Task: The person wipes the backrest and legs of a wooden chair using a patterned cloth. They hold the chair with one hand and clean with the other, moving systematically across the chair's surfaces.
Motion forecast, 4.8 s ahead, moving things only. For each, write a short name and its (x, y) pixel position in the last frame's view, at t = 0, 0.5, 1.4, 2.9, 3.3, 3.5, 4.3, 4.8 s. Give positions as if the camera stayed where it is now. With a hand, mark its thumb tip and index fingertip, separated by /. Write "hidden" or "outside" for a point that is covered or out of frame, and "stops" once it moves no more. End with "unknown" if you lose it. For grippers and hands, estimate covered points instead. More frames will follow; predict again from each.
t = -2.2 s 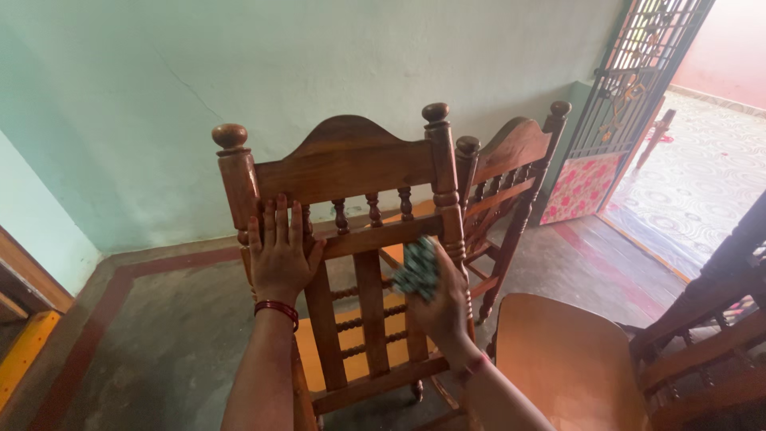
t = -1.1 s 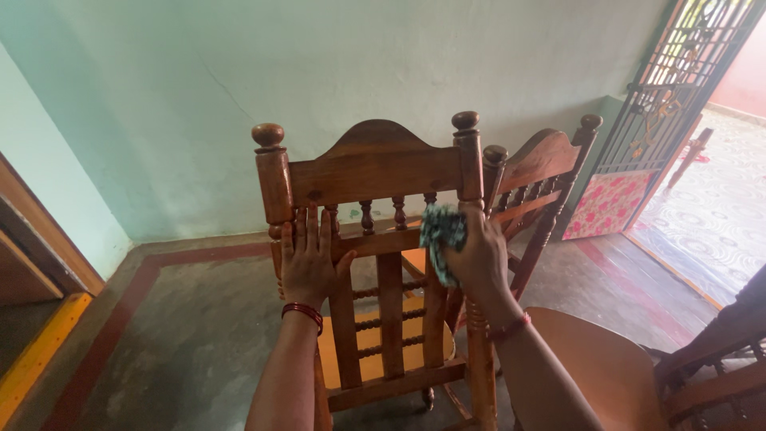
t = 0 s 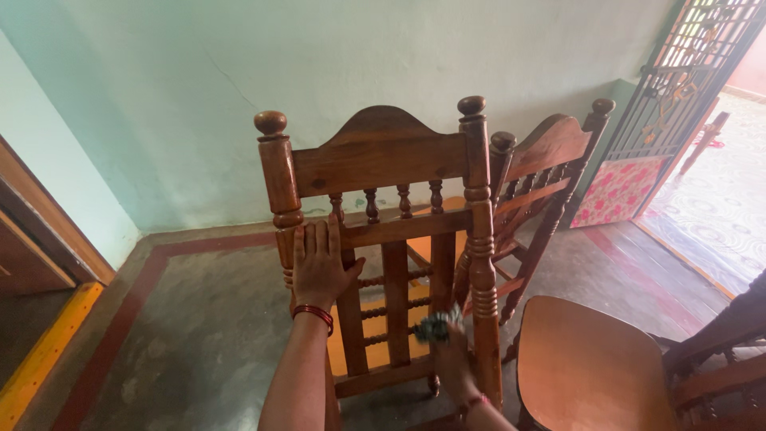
green and black patterned cloth: (437, 327) (410, 302) (414, 362) (427, 278) (436, 352) (438, 370) (480, 356) (487, 356)
right hand: (436, 340)/(437, 326) (417, 318)/(426, 289) (406, 379)/(388, 357) (429, 304)/(427, 278) (430, 373)/(416, 351) (435, 392)/(418, 369) (478, 376)/(471, 349) (495, 374)/(486, 342)

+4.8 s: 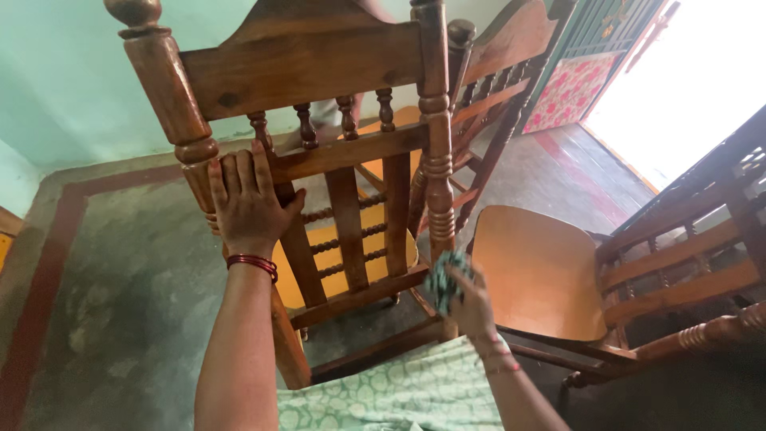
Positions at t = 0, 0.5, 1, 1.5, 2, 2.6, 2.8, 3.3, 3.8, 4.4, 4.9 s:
green and black patterned cloth: (449, 281) (441, 271) (429, 231) (436, 224) (451, 270) (379, 329) (348, 363) (421, 333) (422, 328) (382, 345) (420, 329)
left hand: (304, 192)/(253, 141) (301, 190)/(250, 142) (301, 190)/(250, 141) (300, 191)/(247, 144) (300, 193)/(249, 144) (298, 189)/(247, 141) (299, 189)/(247, 141) (304, 195)/(259, 151) (364, 359)/(350, 324) (360, 368)/(350, 337) (362, 367)/(351, 340)
right hand: (457, 297)/(448, 268) (436, 293)/(429, 267) (421, 256)/(429, 228) (433, 226)/(453, 209) (455, 266)/(463, 255) (389, 347)/(383, 319) (350, 379)/(325, 366) (426, 341)/(402, 327) (426, 341)/(405, 321) (383, 358)/(360, 339) (426, 344)/(403, 319)

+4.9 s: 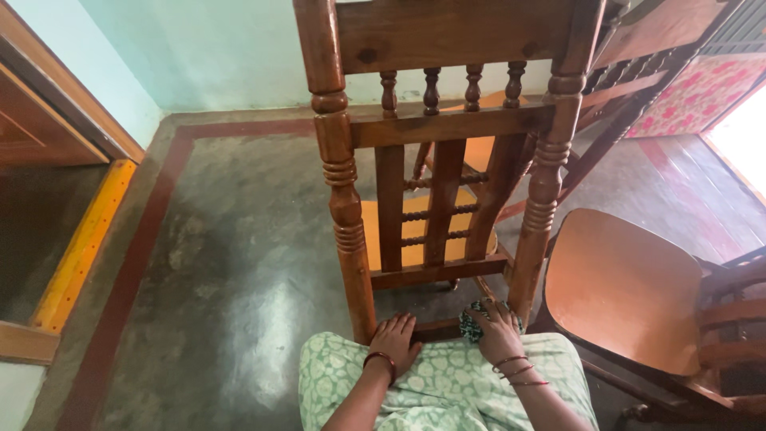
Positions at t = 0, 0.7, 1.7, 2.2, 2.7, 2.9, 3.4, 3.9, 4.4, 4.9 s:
green and black patterned cloth: (483, 321) (408, 250) (341, 240) (318, 158) (325, 129) (333, 161) (320, 231) (302, 165) (309, 170) (340, 196)
left hand: (420, 343)/(412, 316) (421, 348)/(414, 322) (384, 266)/(354, 251) (341, 170)/(319, 132) (387, 150)/(351, 105) (376, 188)/(353, 150) (333, 236)/(291, 206) (302, 166)/(266, 165) (269, 165)/(287, 160) (360, 208)/(321, 191)
right hand: (487, 337)/(467, 307) (431, 274)/(408, 246) (359, 261)/(355, 233) (523, 182)/(568, 155) (521, 199)/(563, 179) stops

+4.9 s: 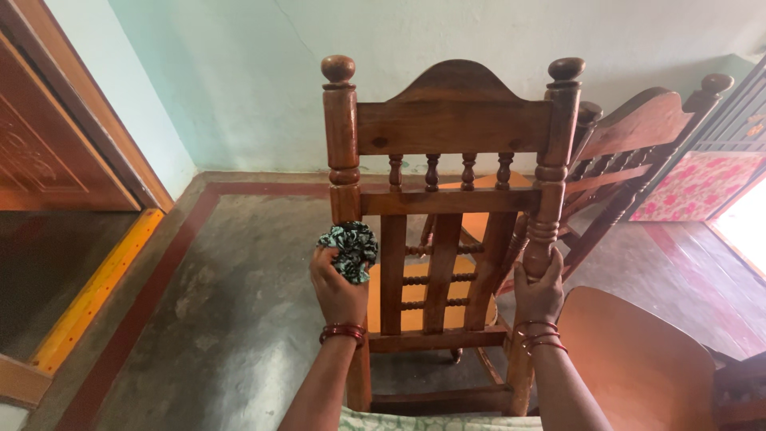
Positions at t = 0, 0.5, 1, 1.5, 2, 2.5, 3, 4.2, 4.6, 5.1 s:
green and black patterned cloth: (349, 249) (344, 238) (348, 289) (350, 270) (349, 253) (341, 257) (350, 286) (361, 239) (363, 261) (353, 278)
left hand: (367, 261)/(332, 243) (367, 244)/(309, 222) (369, 300)/(316, 276) (376, 281)/(308, 250) (365, 253)/(316, 209) (359, 263)/(336, 222) (369, 298)/(322, 255) (373, 240)/(318, 200) (360, 256)/(343, 229) (363, 283)/(372, 265)

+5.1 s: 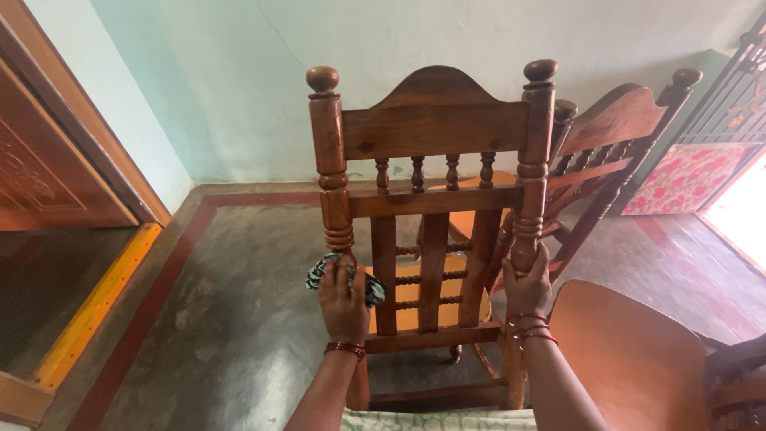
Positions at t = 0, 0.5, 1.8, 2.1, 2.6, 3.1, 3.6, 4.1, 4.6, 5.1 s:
green and black patterned cloth: (345, 280) (386, 351) (387, 314) (405, 293) (429, 248) (422, 314) (455, 239) (443, 263) (442, 230) (437, 210)
left hand: (355, 284)/(362, 267) (399, 360)/(405, 347) (402, 327)/(423, 310) (418, 305)/(441, 292) (439, 265)/(464, 246) (432, 332)/(448, 325) (454, 264)/(479, 241) (437, 281)/(451, 266) (434, 246)/(445, 228) (432, 233)/(440, 210)

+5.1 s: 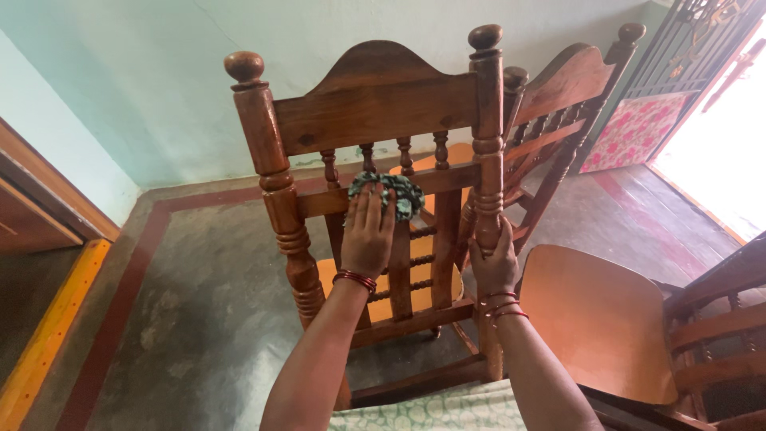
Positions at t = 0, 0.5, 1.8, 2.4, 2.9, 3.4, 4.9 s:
green and black patterned cloth: (388, 194) (426, 274) (483, 242) (496, 367) (451, 266) (444, 256) (421, 278)
left hand: (385, 218)/(390, 194) (411, 289)/(420, 257) (348, 232)/(333, 192) (354, 229)/(338, 192) (353, 239)/(336, 194) stops
right hand: (470, 239)/(502, 215) (472, 249)/(502, 229) (470, 250)/(491, 225) (489, 369)/(504, 341) (450, 285)/(466, 254) (437, 274)/(441, 252) (419, 303)/(414, 279)

